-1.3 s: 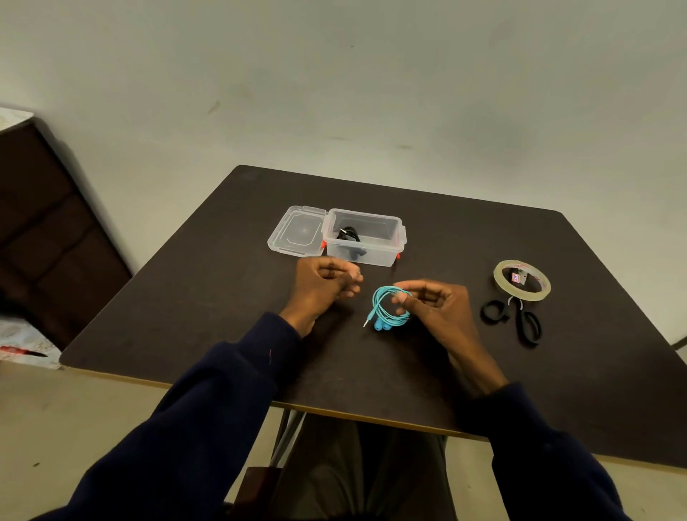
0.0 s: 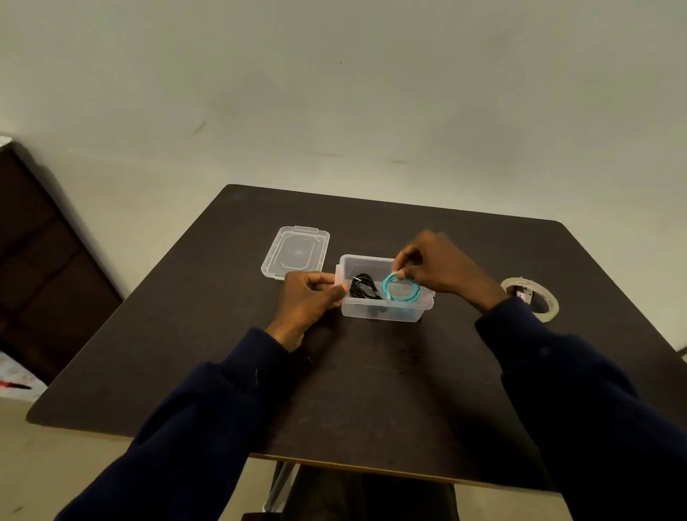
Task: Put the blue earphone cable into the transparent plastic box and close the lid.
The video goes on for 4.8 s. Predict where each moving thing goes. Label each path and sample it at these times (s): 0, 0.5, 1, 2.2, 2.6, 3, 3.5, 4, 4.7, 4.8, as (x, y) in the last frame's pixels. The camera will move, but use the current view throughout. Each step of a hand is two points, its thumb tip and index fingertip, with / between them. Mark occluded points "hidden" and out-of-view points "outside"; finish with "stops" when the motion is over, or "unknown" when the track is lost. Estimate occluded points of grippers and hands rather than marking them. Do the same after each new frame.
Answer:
coiled blue earphone cable: (400, 290) (396, 292) (396, 296) (407, 310) (407, 310) (407, 310) (407, 310) (407, 310) (408, 299) (408, 293)
transparent plastic box: (384, 290) (382, 289) (381, 290) (392, 309) (392, 309) (392, 309) (393, 309) (396, 310) (395, 301) (396, 295)
transparent plastic lid: (296, 252) (296, 252) (296, 252) (304, 255) (367, 258) (390, 286) (391, 295) (393, 297) (393, 288) (394, 282)
left hand: (346, 287)/(344, 281) (348, 287)/(342, 280) (348, 286)/(342, 281) (269, 263)/(272, 261) (334, 279)/(330, 263) (361, 316)/(360, 296) (352, 293)/(352, 285) (355, 295)/(351, 284) (369, 299)/(352, 259) (371, 291)/(354, 253)
right hand: (400, 272)/(397, 271) (389, 278)/(389, 274) (395, 285)/(393, 278) (427, 297)/(430, 290) (451, 244)/(440, 254) (428, 271)/(427, 273) (435, 286)/(438, 280) (436, 291)/(438, 291) (420, 311)/(429, 282) (420, 304)/(429, 277)

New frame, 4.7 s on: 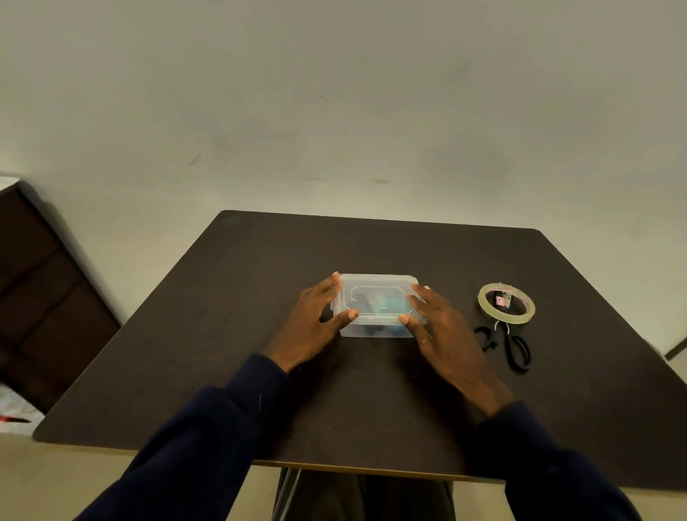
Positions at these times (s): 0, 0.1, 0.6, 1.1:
coiled blue earphone cable: (391, 307) (390, 301) (391, 285) (389, 280)
transparent plastic box: (378, 309) (379, 303) (378, 285) (377, 280)
transparent plastic lid: (377, 298) (378, 292) (378, 274) (377, 269)
left hand: (354, 309)/(338, 273) (356, 302)/(339, 267) (355, 284)/(339, 254) (355, 278)/(341, 251)
right hand: (402, 317)/(410, 291) (401, 311)/(410, 286) (399, 292)/(408, 273) (398, 288)/(408, 267)

